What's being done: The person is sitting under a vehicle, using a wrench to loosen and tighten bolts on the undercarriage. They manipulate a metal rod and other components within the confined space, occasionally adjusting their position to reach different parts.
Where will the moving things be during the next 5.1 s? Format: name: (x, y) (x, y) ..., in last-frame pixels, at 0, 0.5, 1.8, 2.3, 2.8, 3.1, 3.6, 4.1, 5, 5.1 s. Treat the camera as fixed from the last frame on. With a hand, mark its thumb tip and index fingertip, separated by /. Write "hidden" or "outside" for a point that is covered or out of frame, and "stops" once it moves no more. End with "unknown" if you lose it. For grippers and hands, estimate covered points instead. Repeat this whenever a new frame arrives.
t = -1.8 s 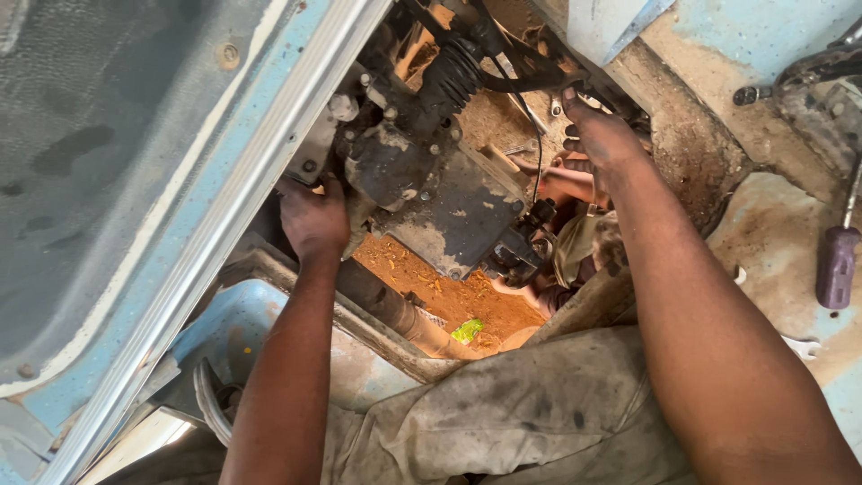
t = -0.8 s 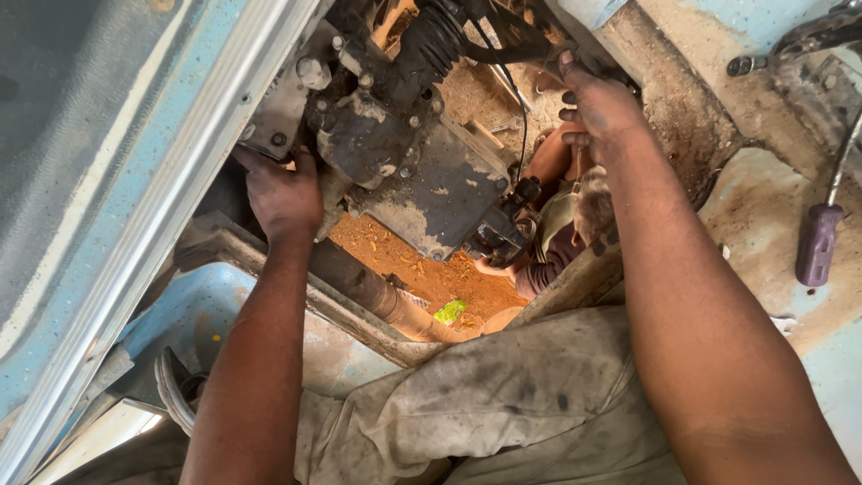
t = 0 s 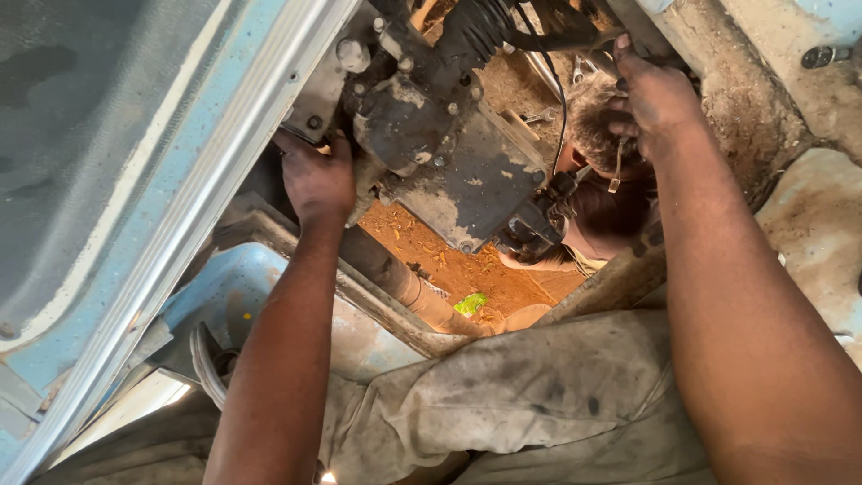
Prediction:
right hand: (619, 41)/(622, 60) (624, 38)/(621, 67) (597, 52)/(645, 63) (594, 54)/(653, 62) (599, 55)/(651, 64) (599, 55)/(658, 64) (597, 55)/(654, 64) (600, 58)/(653, 66) (604, 75)/(640, 76) (601, 77)/(621, 79)

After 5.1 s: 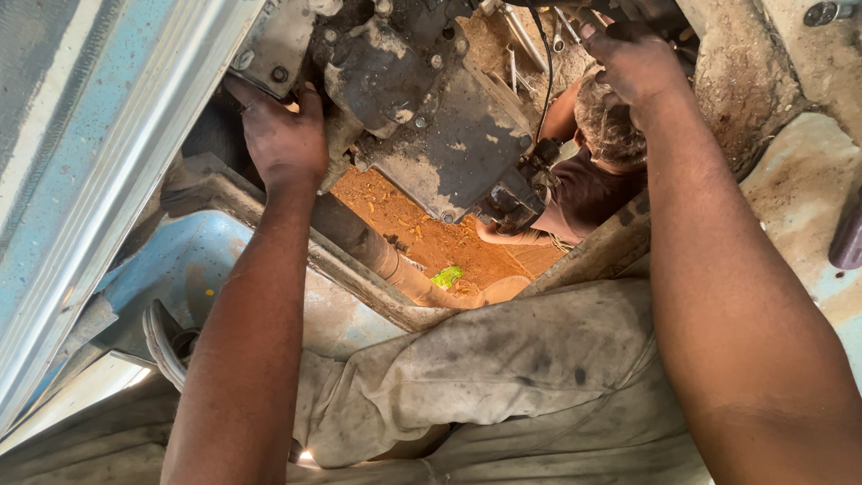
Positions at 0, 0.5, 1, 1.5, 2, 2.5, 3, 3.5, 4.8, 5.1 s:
left hand: (306, 91)/(218, 81) (307, 91)/(220, 81) (307, 90)/(219, 80) (308, 89)/(220, 78) (308, 87)/(218, 74) (309, 89)/(218, 76) (306, 89)/(216, 76) (306, 91)/(219, 79) (306, 107)/(295, 80) (292, 80)/(255, 79)
right hand: (589, 39)/(609, 43) (586, 39)/(608, 47) (589, 42)/(603, 44) (593, 43)/(605, 42) (587, 46)/(610, 55) (585, 42)/(619, 51) (582, 47)/(605, 53) (577, 46)/(598, 49) (588, 36)/(613, 68) (590, 25)/(615, 49)

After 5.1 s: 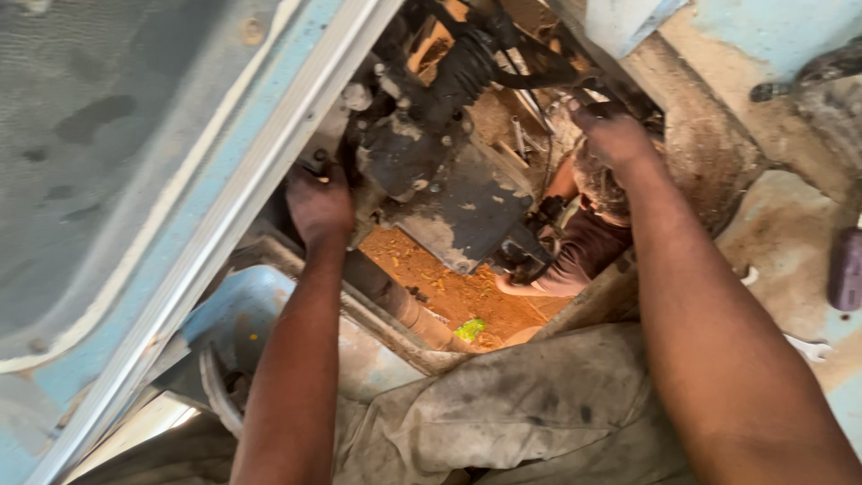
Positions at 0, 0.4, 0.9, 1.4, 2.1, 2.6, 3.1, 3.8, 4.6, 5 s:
left hand: (333, 162)/(302, 162) (337, 176)/(319, 172) (332, 172)/(311, 178) (331, 167)/(297, 170) (332, 169)/(285, 154) (334, 168)/(282, 156) (334, 168)/(285, 157) (334, 165)/(281, 154) (335, 167)/(277, 159) (335, 168)/(286, 159)
right hand: (573, 110)/(597, 127) (574, 109)/(593, 136) (567, 116)/(588, 136) (564, 122)/(597, 131) (564, 122)/(597, 130) (564, 122)/(596, 131) (562, 123)/(603, 126) (560, 123)/(581, 125) (554, 127)/(574, 128) (547, 132)/(576, 121)

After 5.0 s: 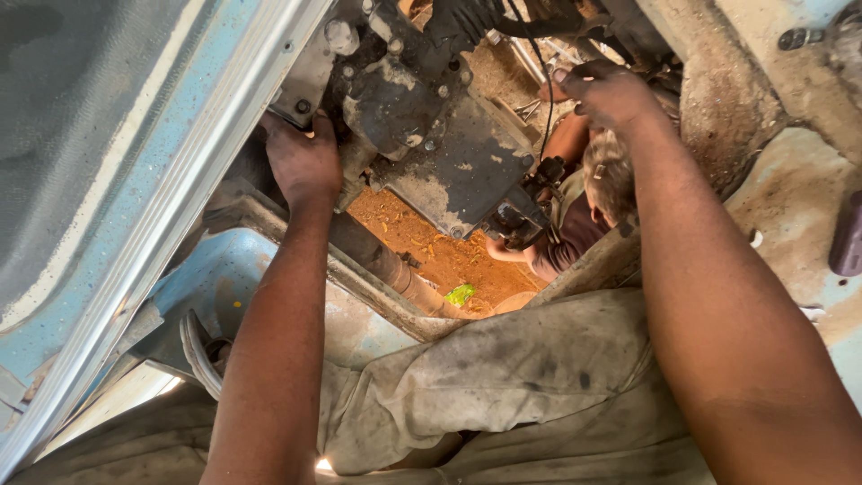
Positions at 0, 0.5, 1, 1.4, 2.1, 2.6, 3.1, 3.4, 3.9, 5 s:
long silver ring spanner: hidden hidden hidden hidden hidden (498, 251) (486, 257) (484, 251) (466, 232) (360, 323)
silver open-end spanner: hidden hidden hidden hidden hidden hidden hidden hidden (469, 227) (352, 275)
left hand: (319, 120)/(264, 108) (320, 113)/(272, 102) (408, 156)/(362, 109) (404, 130)/(372, 74) (533, 239)/(539, 221) (528, 260)/(548, 245) (508, 266)/(511, 245) (498, 267)/(495, 260) (446, 255)/(449, 237) (363, 308)/(387, 307)
right hand: (556, 83)/(588, 71) (536, 80)/(562, 69) (500, 137)/(513, 118) (533, 140)/(540, 122) (547, 133)/(553, 118) (555, 118)/(566, 102) (561, 112)/(568, 91) (569, 104)/(575, 85) (575, 116)/(584, 77) outside

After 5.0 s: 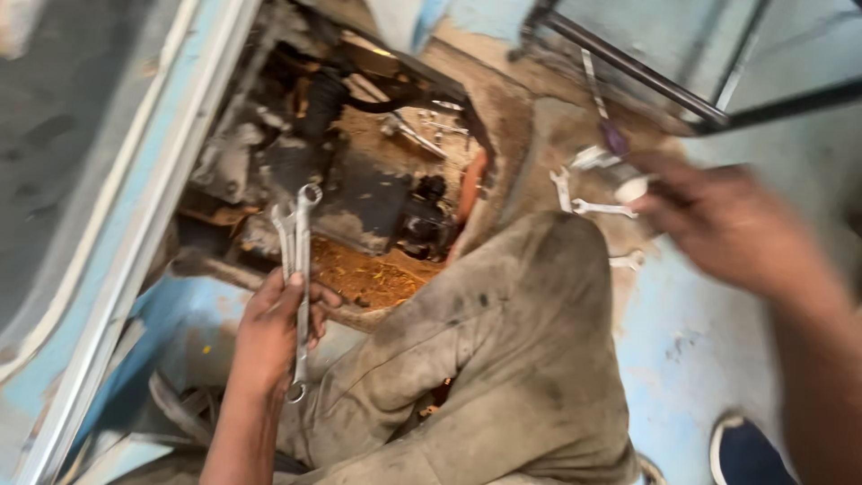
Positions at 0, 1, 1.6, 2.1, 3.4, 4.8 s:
long silver ring spanner: (302, 290) (347, 295) (421, 115) (366, 77) (367, 80) (660, 207)
silver open-end spanner: (285, 256) (328, 274) (265, 230) (250, 207) (246, 198) (642, 209)
short dark bolt with nut: (519, 53) (519, 53) (519, 53) (519, 53) (519, 53) (495, 73)
left hand: (299, 275)/(318, 275) (338, 283)/(355, 276) (267, 233)/(284, 238) (257, 200)/(256, 209) (253, 194)/(246, 206) (511, 70)/(500, 62)
right hand: (637, 209)/(631, 171) (518, 242)/(511, 230) (421, 129)/(425, 125) (388, 101)/(387, 93) (390, 105)/(386, 87) (653, 227)/(673, 213)

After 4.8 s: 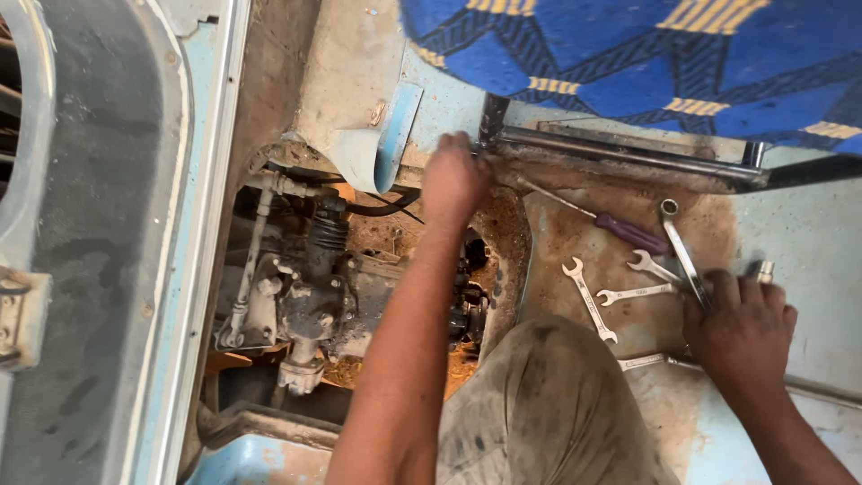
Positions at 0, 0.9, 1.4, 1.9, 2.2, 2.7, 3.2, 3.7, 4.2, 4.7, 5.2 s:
short dark bolt with nut: (471, 151) (255, 428) (274, 387) (267, 405) (275, 408) (281, 401) (289, 395) (285, 407) (283, 399) stops
left hand: (479, 159)/(465, 153) (271, 432)/(292, 434) (272, 405)/(281, 393) (262, 418)/(257, 402) (251, 416)/(273, 406) (263, 409)/(286, 398) (274, 411)/(280, 405) (270, 409)/(284, 408) (273, 412)/(287, 421) (265, 416)/(268, 403) (265, 415)/(268, 398)
right hand: (688, 299)/(709, 278) (251, 432)/(233, 425) (282, 396)/(272, 386) (280, 399)/(288, 402) (275, 410)/(286, 414) (280, 411)/(289, 411) (278, 388)/(284, 395) (274, 400)/(282, 403) (275, 399)/(280, 398) (277, 387)/(283, 386) (278, 394)/(282, 390)

